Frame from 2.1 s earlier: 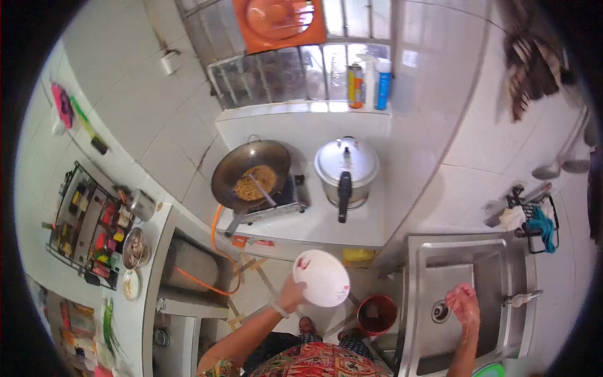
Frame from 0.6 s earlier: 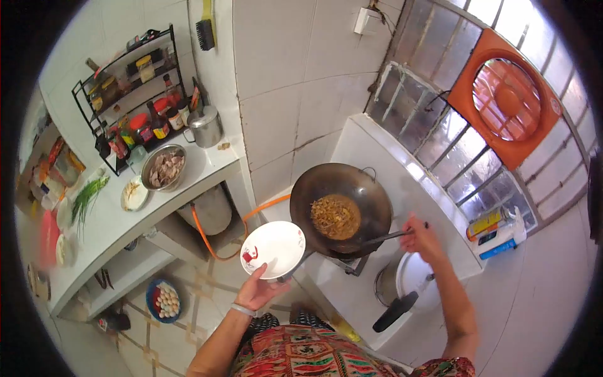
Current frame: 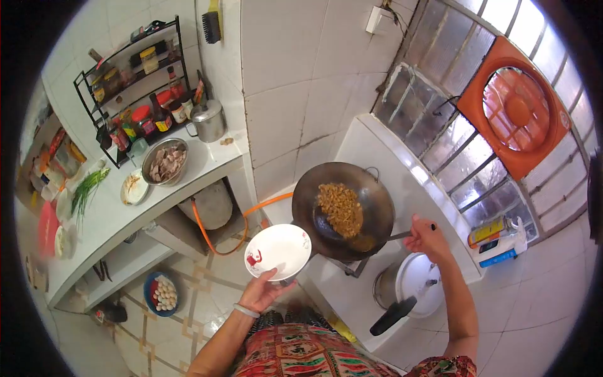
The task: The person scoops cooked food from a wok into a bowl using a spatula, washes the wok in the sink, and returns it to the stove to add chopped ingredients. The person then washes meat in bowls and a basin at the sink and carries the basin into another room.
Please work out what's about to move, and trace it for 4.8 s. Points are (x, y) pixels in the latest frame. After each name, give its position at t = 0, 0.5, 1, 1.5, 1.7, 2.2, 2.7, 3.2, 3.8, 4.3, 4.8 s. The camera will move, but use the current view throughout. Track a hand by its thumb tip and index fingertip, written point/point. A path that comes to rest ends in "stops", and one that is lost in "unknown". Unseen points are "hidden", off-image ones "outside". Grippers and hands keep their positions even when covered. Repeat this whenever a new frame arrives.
metal spatula: (393, 238) (360, 212) (391, 230) (347, 220) (346, 230) (367, 237) (360, 219) (356, 210) (352, 210) (365, 229) (379, 243)
right hand: (415, 214)/(415, 231) (361, 219)/(364, 225) (408, 217)/(405, 232) (360, 241)/(361, 241) (364, 255)/(364, 253) (403, 232)/(398, 240) (397, 212)/(391, 224) (378, 193)/(377, 209) (382, 211)/(377, 223) (379, 217)/(375, 226) (404, 220)/(403, 235)

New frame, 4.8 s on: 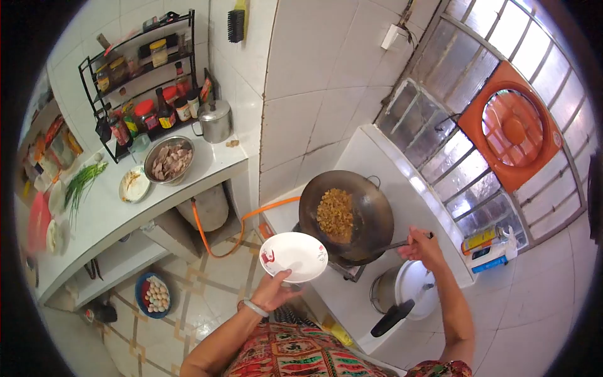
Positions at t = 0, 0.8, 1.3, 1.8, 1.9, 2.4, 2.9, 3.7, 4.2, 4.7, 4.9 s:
white bowl with red pattern: (293, 257) (212, 249) (305, 225) (333, 213) (333, 213) (323, 210) (296, 215) (324, 212) (325, 211) (290, 213) (285, 214)
metal spatula: (388, 248) (353, 238) (369, 233) (370, 240) (371, 238) (389, 232) (363, 232) (368, 237) (371, 226) (367, 254) (353, 233)
brown stir-fried food: (335, 214) (341, 208) (349, 203) (340, 209) (334, 212) (320, 211) (294, 217) (324, 211) (325, 211) (289, 213) (285, 214)
left hand: (291, 273)/(290, 261) (206, 262)/(203, 250) (289, 240)/(287, 219) (324, 231)/(317, 213) (323, 234)/(316, 213) (312, 234)/(304, 213) (287, 240)/(279, 219) (312, 233)/(303, 216) (313, 235)/(306, 212) (278, 238)/(270, 217) (274, 240)/(266, 218)
right hand: (411, 227)/(409, 240) (357, 256)/(358, 252) (375, 259)/(375, 251) (388, 281)/(389, 266) (389, 281)/(390, 265) (404, 270)/(402, 259) (371, 253)/(370, 249) (389, 278)/(388, 264) (391, 277)/(394, 260) (392, 263)/(387, 260) (363, 251)/(360, 246)

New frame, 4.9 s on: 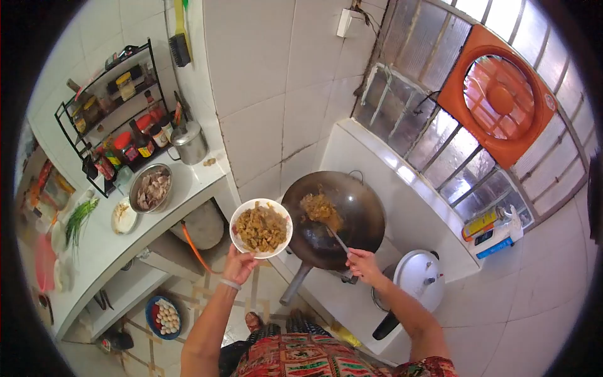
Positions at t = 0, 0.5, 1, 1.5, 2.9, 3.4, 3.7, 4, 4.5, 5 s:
white bowl with red pattern: (261, 228) (289, 226) (301, 219) (288, 224) (302, 223) (260, 228) (255, 233) (258, 235) (270, 232) (282, 213)
metal spatula: (337, 238) (354, 222) (346, 242) (363, 238) (342, 245) (339, 249) (354, 233) (360, 248) (332, 216) (333, 222)
brown stir-fried food: (261, 228) (289, 227) (300, 219) (287, 224) (301, 225) (260, 228) (255, 233) (258, 235) (270, 232) (282, 212)
left hand: (253, 256)/(244, 234) (279, 249)/(272, 230) (292, 243)/(282, 226) (277, 249)/(268, 229) (290, 247)/(283, 227) (252, 255)/(243, 234) (246, 259)/(238, 238) (249, 260)/(241, 239) (260, 257)/(252, 235) (272, 237)/(263, 217)
right hand: (350, 255)/(347, 250) (375, 261)/(374, 250) (376, 287)/(374, 271) (385, 268)/(384, 257) (379, 298)/(375, 286) (355, 255)/(355, 258) (368, 240)/(371, 241) (379, 256)/(378, 255) (344, 243)/(343, 239) (366, 262)/(363, 252)

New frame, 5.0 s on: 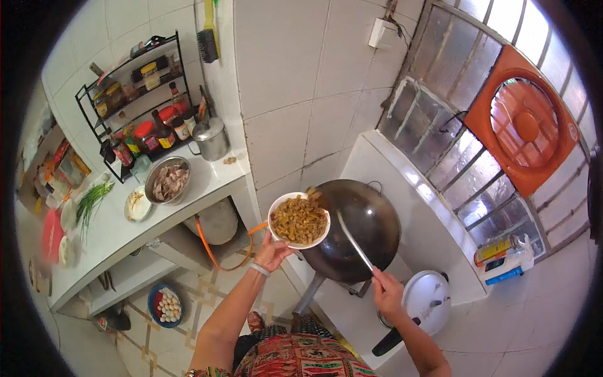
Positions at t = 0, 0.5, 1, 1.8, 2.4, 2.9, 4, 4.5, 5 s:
white bowl with red pattern: (299, 221) (290, 225) (231, 244) (139, 275) (110, 246) (108, 239) hidden hidden hidden
metal spatula: (349, 236) (361, 249) (354, 261) (354, 261) (339, 261) (333, 280) outside outside outside
dark wok: (348, 231) (348, 231) (348, 231) (348, 231) (348, 231) (348, 231) (350, 227) (344, 316) outside
brown stir-fried food: (299, 220) (290, 224) (231, 243) (139, 275) (110, 246) (108, 240) hidden hidden hidden
left hand: (286, 244)/(279, 223) (278, 252)/(272, 231) (226, 277)/(216, 255) (150, 300)/(138, 288) (113, 261)/(112, 256) (109, 251)/(112, 251) (305, 282)/(293, 281) unknown
right hand: (377, 279)/(376, 269) (385, 287)/(380, 276) (394, 262)/(394, 261) (377, 257)/(376, 262) (355, 288)/(359, 294) (338, 306)/(336, 308) outside unknown

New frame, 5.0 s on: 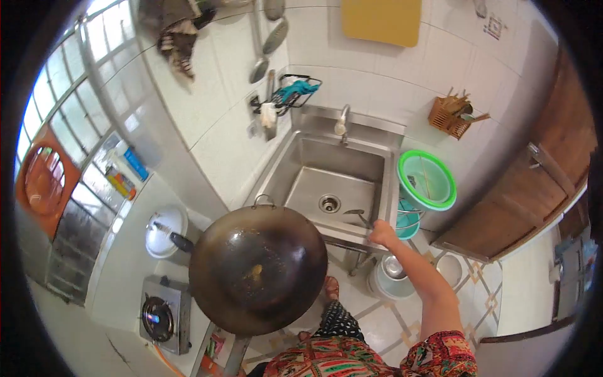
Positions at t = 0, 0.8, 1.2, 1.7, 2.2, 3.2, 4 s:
metal spatula: (365, 221) (364, 199) (354, 214) stops
dark wok: (258, 270) (306, 186) (303, 189) (300, 191) (296, 190) (317, 184) (324, 184)
gray steel wool scrubber: hidden (353, 236) (353, 236) (353, 236) (353, 236) hidden (400, 265)
left hand: (234, 367)/(227, 372) (293, 205)/(285, 203) (295, 196)/(288, 194) (284, 195)/(285, 193) (278, 192)/(274, 186) (293, 192)/(286, 191) (294, 229)/(289, 228)
right hand: (373, 235)/(377, 231) (387, 199)/(385, 197) (354, 146)/(359, 148) (339, 145)/(339, 146) (359, 222)/(359, 221) (365, 202)/(368, 198) (404, 265)/(409, 264)

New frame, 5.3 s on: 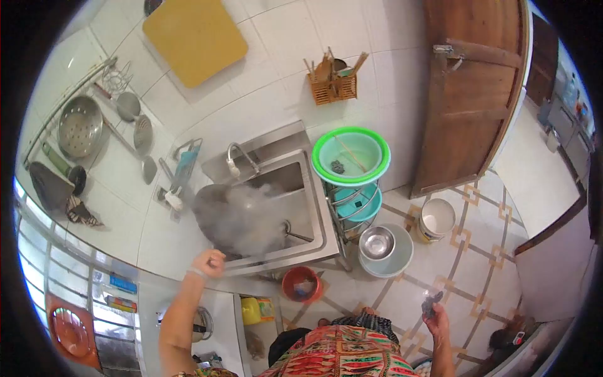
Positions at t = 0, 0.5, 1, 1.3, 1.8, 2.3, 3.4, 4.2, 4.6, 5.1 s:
dark wok: (237, 220) (233, 215) (255, 223) (268, 222) (270, 215) (261, 216) (262, 212) (245, 220) (226, 234) (224, 232)
gray steel wool scrubber: (431, 304) (434, 312) (436, 314) (437, 314) (434, 327) (428, 321) (407, 299) (350, 260) (268, 232) (258, 229)
left hand: (218, 252)/(214, 254) (202, 241)/(196, 241) (225, 253)/(217, 259) (247, 258)/(246, 265) (251, 261)/(253, 265) (248, 257)/(247, 262) (244, 257)/(247, 260) (229, 269)/(227, 272) (219, 293)/(217, 295) (218, 293)/(225, 295)
right hand: (435, 303)/(433, 300) (439, 312)/(437, 310) (442, 313)/(440, 311) (443, 312)/(441, 311) (439, 326)/(436, 323) (432, 319)/(430, 317) (411, 296)/(409, 295) (353, 262)/(358, 254) (272, 233)/(272, 221) (262, 242)/(260, 236)

